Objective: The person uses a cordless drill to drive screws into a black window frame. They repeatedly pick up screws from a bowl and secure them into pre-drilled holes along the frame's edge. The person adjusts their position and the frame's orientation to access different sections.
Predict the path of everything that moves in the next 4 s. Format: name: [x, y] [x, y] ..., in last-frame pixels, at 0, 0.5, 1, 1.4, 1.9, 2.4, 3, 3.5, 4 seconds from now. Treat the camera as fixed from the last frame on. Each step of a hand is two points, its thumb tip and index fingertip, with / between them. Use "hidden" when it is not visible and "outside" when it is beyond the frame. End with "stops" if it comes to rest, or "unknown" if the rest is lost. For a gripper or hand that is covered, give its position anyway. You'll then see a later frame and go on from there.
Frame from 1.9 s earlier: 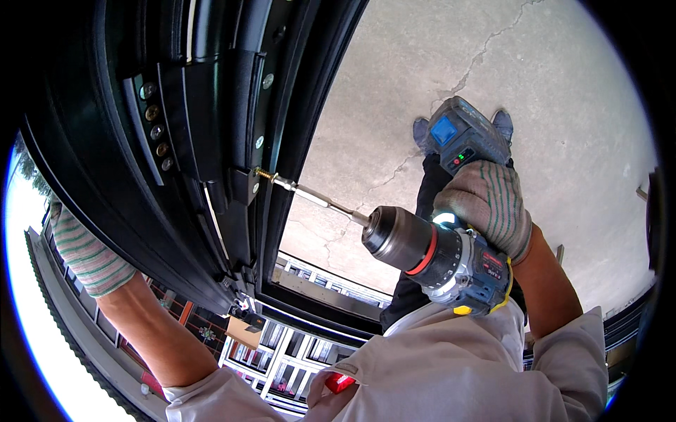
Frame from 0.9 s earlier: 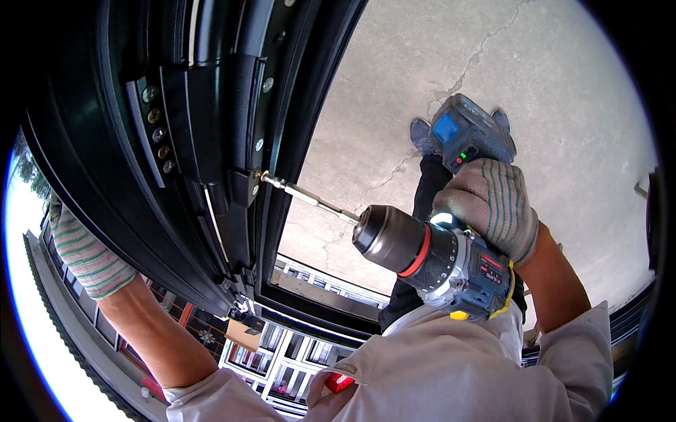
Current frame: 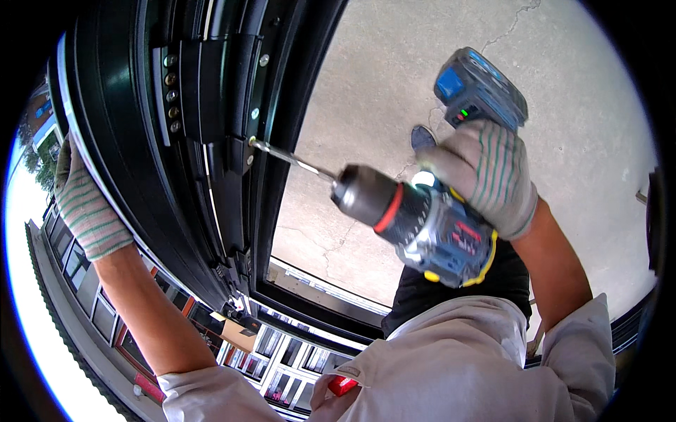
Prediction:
cordless drill: [435, 222] [468, 246] [518, 244] [547, 258] [533, 292] [428, 270] [341, 250] [324, 231] [320, 228]
brass screw: hidden hidden hidden hidden hidden hidden [246, 228] [242, 184] [242, 184]
left hand: [73, 146]/[82, 131] [46, 195]/[60, 167] [413, 193]/[430, 200] [476, 198]/[490, 192] [390, 237]/[427, 230] [291, 243]/[320, 240] [248, 236]/[273, 227] [173, 259]/[175, 242] [150, 222]/[158, 213]
right hand: [436, 179]/[427, 156] [462, 239]/[465, 209] [506, 250]/[513, 214] [534, 265]/[543, 230] [509, 284]/[511, 253] [412, 280]/[408, 261] [332, 259]/[328, 244] [315, 239]/[308, 222] [314, 236]/[306, 219]

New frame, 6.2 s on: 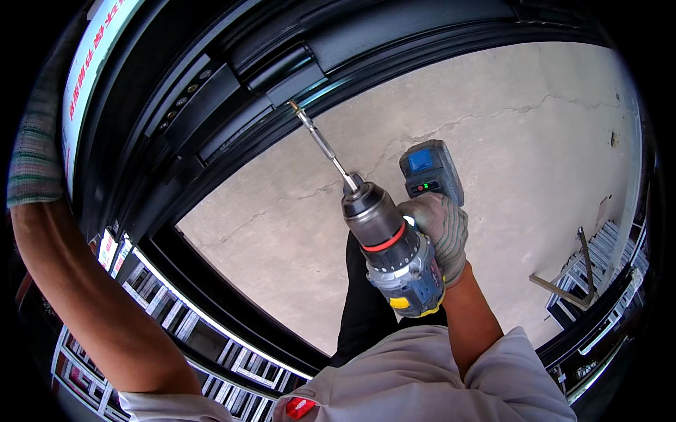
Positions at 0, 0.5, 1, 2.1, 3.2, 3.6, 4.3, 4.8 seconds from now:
cordless drill: [401, 258] [401, 266] [405, 270] [440, 349] [423, 353] [418, 348] [407, 349] [394, 340]
brass screw: hidden hidden hidden hidden hidden [308, 307] [270, 288] [261, 277]
right hand: [393, 228]/[396, 212] [382, 242]/[385, 221] [384, 250]/[393, 228] [411, 350]/[421, 329] [395, 358]/[401, 331] [392, 353]/[399, 331] [383, 352]/[387, 332] [371, 337]/[375, 322]

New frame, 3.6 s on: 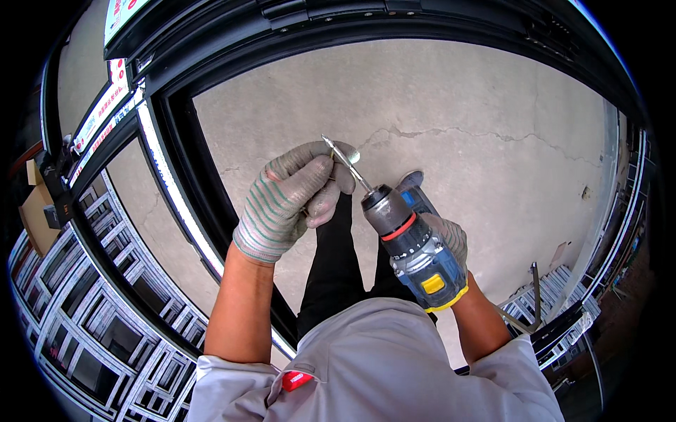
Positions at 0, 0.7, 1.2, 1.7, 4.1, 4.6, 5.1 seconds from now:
cordless drill: [416, 253] [403, 256] [389, 246] [376, 210] [347, 202] stops
brass screw: [332, 154] [296, 128] [299, 107] [308, 58] [289, 74] [288, 69] [289, 60]
left hand: [326, 156]/[349, 150] [282, 138]/[314, 122] [285, 117]/[317, 108] [299, 63]/[332, 62] unknown
right hand: [387, 260]/[398, 231] [375, 260]/[384, 233] [363, 242]/[372, 222] [350, 207]/[360, 183] [349, 177]/[355, 161] [348, 172]/[354, 156] [343, 173]/[352, 155]

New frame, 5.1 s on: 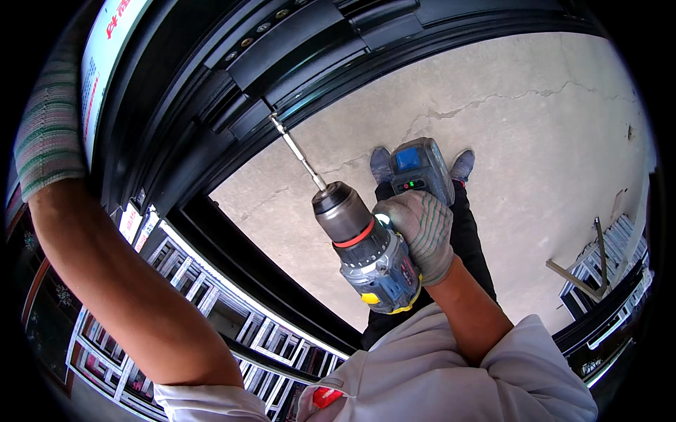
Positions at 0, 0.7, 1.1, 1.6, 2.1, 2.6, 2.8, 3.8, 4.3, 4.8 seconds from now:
cordless drill: [380, 258] [429, 233] [485, 223] [480, 224] [479, 218] [477, 219] [473, 221] stops
right hand: [375, 227]/[379, 209] [427, 233]/[434, 207] [484, 226]/[489, 219] [479, 227]/[484, 216] [478, 218]/[485, 205] [473, 217]/[486, 205] [469, 218]/[482, 206] stops

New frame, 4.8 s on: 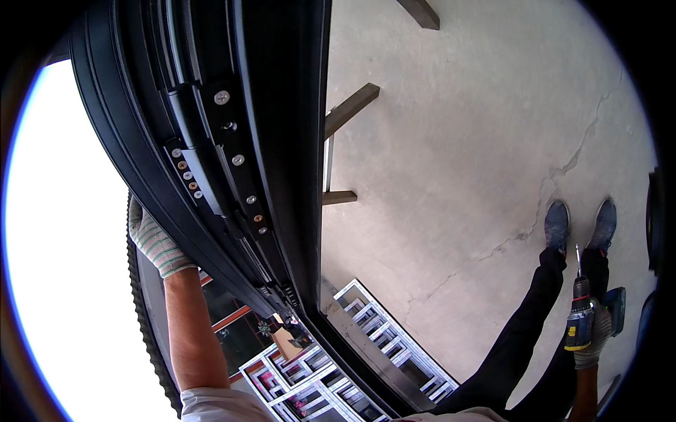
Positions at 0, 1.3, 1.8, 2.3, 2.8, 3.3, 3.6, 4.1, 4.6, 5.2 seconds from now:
cordless drill: [581, 321] [585, 318] [586, 318] [587, 315] [587, 315] [587, 314] [587, 313] [587, 315] [589, 314] [599, 289]
left hand: [145, 195]/[149, 182] [144, 196]/[149, 184] [153, 196]/[154, 184] [149, 199]/[151, 185] [150, 195]/[153, 184] [150, 192]/[152, 181] [151, 192]/[151, 183] [148, 195]/[151, 183] [151, 193]/[152, 183] [155, 210]/[154, 203]
right hand: [582, 314]/[594, 303] [584, 312]/[595, 300] [583, 315]/[597, 301] [584, 312]/[597, 298] [587, 311]/[597, 300] [586, 312]/[598, 298] [585, 312]/[599, 298] [584, 313]/[599, 297] [585, 311]/[596, 305] [601, 283]/[600, 289]

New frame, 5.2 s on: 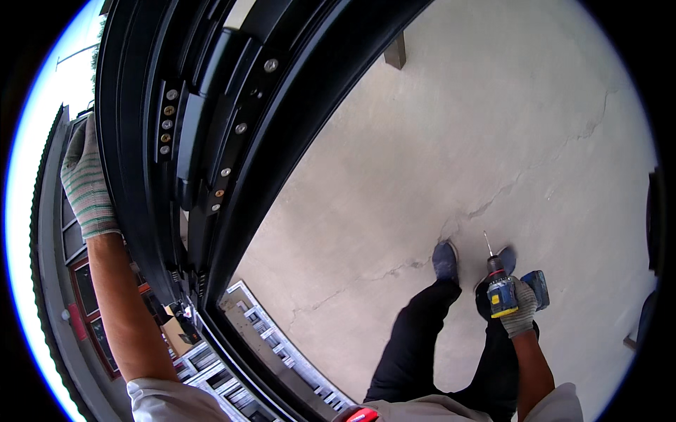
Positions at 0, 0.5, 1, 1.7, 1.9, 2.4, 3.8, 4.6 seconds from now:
cordless drill: [504, 292] [513, 211] [516, 199] [504, 202] [504, 201] [504, 201] [505, 198] [508, 196]
left hand: [92, 130]/[92, 123] [105, 104]/[105, 95] [111, 106]/[106, 100] [105, 117]/[98, 110] [99, 115]/[91, 109] stops
right hand: [506, 287]/[504, 292] [518, 199]/[512, 200] [525, 193]/[516, 186] [511, 193]/[503, 191] [509, 203]/[506, 199] [508, 210]/[507, 200] [508, 207]/[507, 195] [510, 205]/[509, 193]

